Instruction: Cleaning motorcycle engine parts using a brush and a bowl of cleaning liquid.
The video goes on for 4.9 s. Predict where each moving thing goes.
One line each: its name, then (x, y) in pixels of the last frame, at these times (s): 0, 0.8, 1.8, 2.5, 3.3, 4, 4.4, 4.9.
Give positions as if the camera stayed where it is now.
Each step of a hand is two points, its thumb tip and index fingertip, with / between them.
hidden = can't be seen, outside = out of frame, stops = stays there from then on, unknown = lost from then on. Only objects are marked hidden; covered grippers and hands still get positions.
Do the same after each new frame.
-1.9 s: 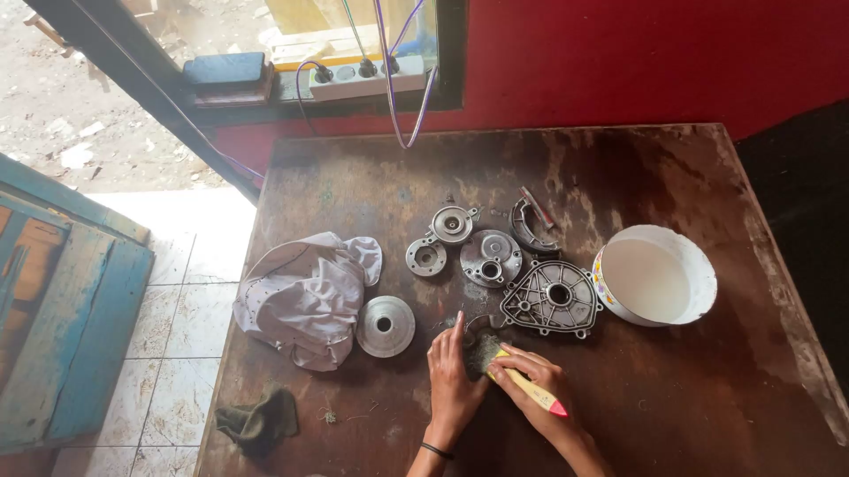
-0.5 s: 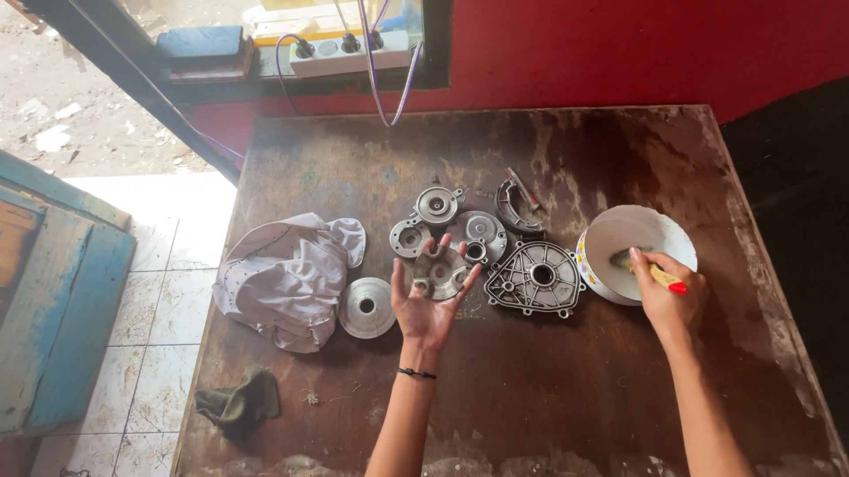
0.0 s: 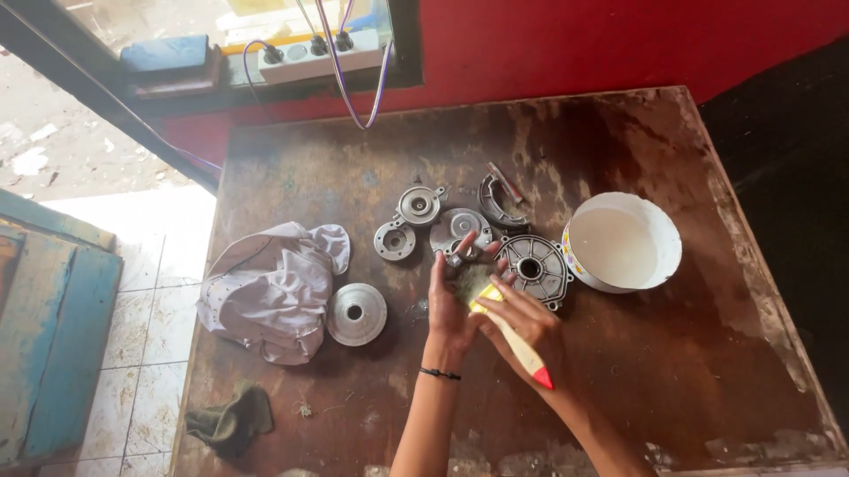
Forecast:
paintbrush with red-tipped wooden handle: (508, 331) (520, 287) (514, 321) (531, 309) (514, 334) (524, 313) (527, 299) (527, 294)
dark metal ramp plate: (470, 276) (464, 264) (466, 276) (471, 281) (465, 277) (452, 277) (457, 273) (462, 274)
left hand: (438, 254)/(475, 232) (433, 240)/(468, 226) (425, 238)/(494, 238) (434, 239)/(497, 236) (427, 244)/(473, 229) (408, 259)/(448, 240) (412, 254)/(455, 235) (425, 249)/(466, 233)
right hand: (482, 306)/(489, 289) (485, 285)/(488, 270) (479, 301)/(477, 288) (489, 308)/(486, 300) (489, 312)/(489, 303) (486, 321)/(484, 308) (500, 282)/(502, 275) (488, 290)/(487, 285)

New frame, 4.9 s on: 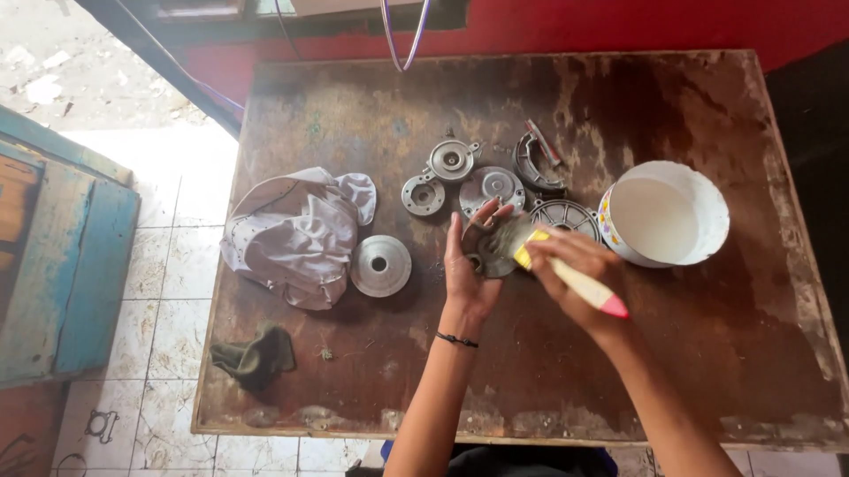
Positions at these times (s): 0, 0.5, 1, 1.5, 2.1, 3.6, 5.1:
paintbrush with red-tipped wooden handle: (561, 270) (534, 304) (559, 280) (623, 309) (640, 308) (629, 320) (636, 327)
round finned variator pulley: (379, 266) (379, 266) (379, 266) (380, 257) (384, 260) (350, 269) (437, 281)
left hand: (452, 215)/(497, 200) (447, 219)/(494, 206) (445, 225)/(491, 215) (388, 233)/(381, 224) (409, 281)/(383, 220) (344, 260)/(336, 249) (443, 315)/(423, 250)
right hand: (519, 263)/(518, 257) (508, 286)/(508, 279) (525, 259)/(522, 252) (584, 291)/(570, 290) (604, 287)/(591, 283) (593, 301)/(579, 297) (605, 304)/(590, 302)

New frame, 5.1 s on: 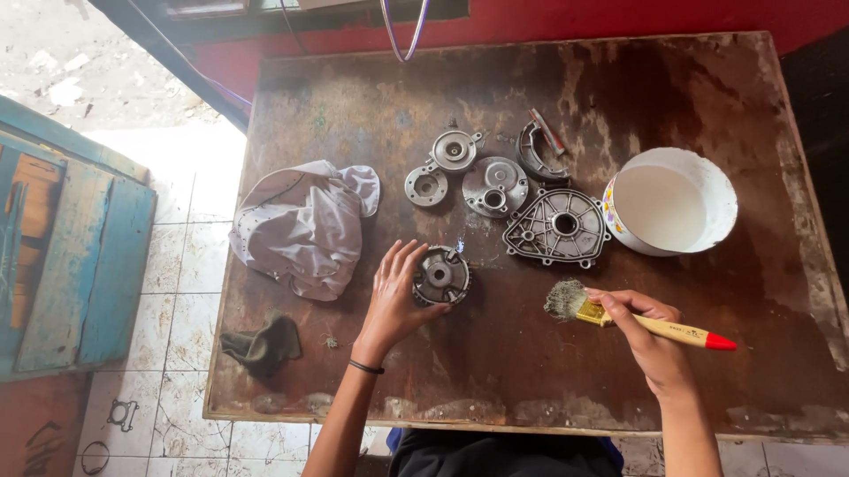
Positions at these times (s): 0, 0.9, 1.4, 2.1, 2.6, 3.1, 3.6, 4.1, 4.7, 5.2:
paintbrush with red-tipped wooden handle: (639, 322) (645, 323) (624, 340) (694, 310) (675, 221) (669, 225) (668, 231) (662, 217) (676, 217) (571, 287)
round finned variator pulley: (439, 276) (377, 248) (369, 251) stops
small round metal hub with bolt holes: (426, 186) (426, 186) (433, 191) (446, 252) (493, 292) (497, 285) stops
left hand: (446, 310)/(425, 245) (404, 264)/(360, 208) (446, 208)/(421, 165) (456, 281)/(436, 229) (497, 322)/(474, 259) (502, 312)/(488, 270) (501, 314)/(487, 279) (500, 312)/(485, 279) (502, 312)/(484, 274) (501, 312)/(477, 266)
right hand: (608, 299)/(593, 296) (613, 303)/(599, 299) (596, 320)/(581, 317) (671, 280)/(659, 275) (655, 202)/(664, 212) (640, 208)/(644, 220) (642, 214)/(650, 217) (645, 220)/(641, 207) (645, 222)/(641, 208) (537, 276)/(527, 263)

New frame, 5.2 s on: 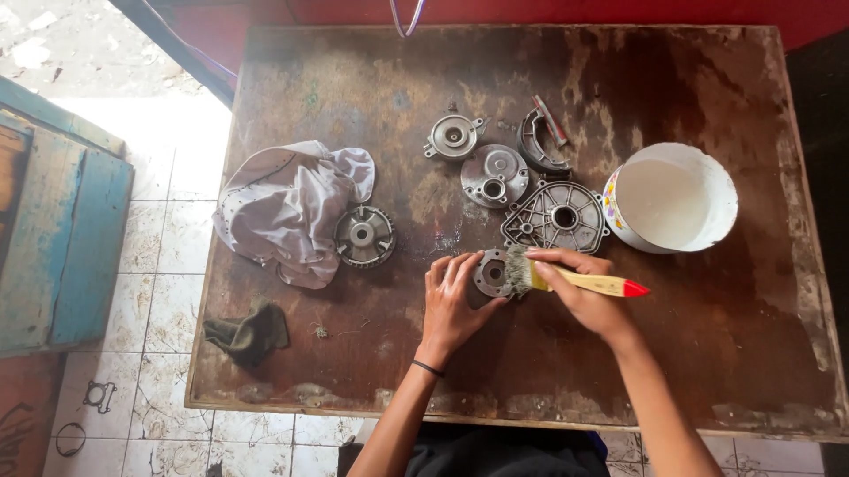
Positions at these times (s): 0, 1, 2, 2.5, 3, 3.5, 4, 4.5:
paintbrush with red-tipped wooden handle: (577, 280) (561, 291) (582, 284) (578, 295) (572, 276) (572, 267) (550, 282) (581, 277)
right hand: (542, 267)/(533, 253) (531, 274)/(523, 262) (550, 273)/(542, 263) (549, 275)/(540, 267) (550, 257)/(541, 250) (533, 261)/(525, 254) (523, 259)/(516, 253) (545, 265)/(537, 258)

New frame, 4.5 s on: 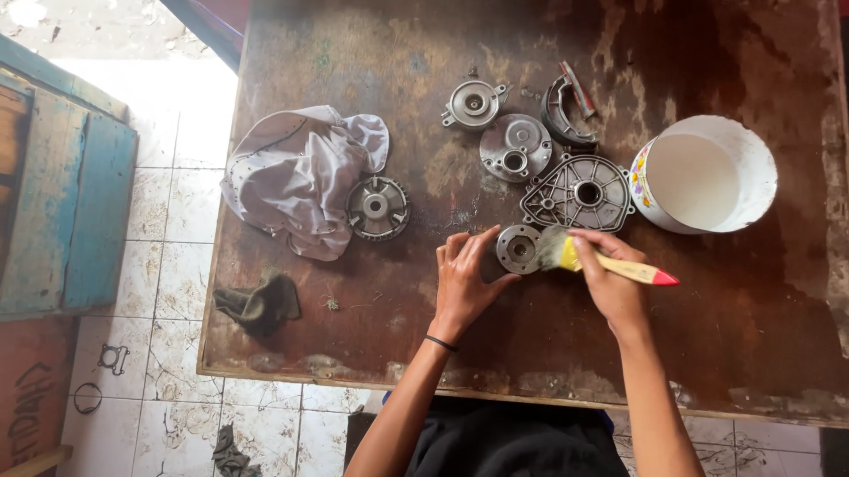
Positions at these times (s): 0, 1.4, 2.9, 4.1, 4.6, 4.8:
paintbrush with red-tipped wooden handle: (604, 262) (614, 267) (581, 243) (529, 281) (538, 278) (537, 275)
right hand: (566, 248)/(557, 240) (590, 246)/(580, 238) (546, 229)/(536, 225) (507, 264)/(500, 247) (522, 258)/(515, 233) (516, 273)/(501, 252)

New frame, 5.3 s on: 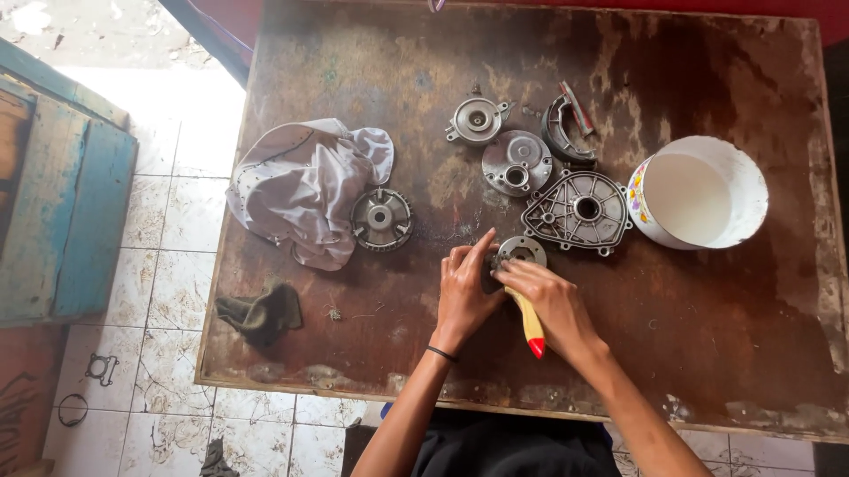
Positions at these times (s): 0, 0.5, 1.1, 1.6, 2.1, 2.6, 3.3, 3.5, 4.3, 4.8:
paintbrush with red-tipped wooden handle: (524, 309) (557, 266) (553, 285) (578, 283) (564, 293) (577, 278) (576, 287) (580, 279) (552, 297) (570, 293)
right hand: (527, 294)/(498, 269) (519, 270)/(513, 249) (512, 285)/(505, 267) (535, 286)/(531, 266) (535, 285)/(533, 267) (540, 276)/(539, 257) (544, 279)/(543, 258) (546, 272)/(547, 253) (524, 294)/(521, 274) (542, 276)/(543, 258)

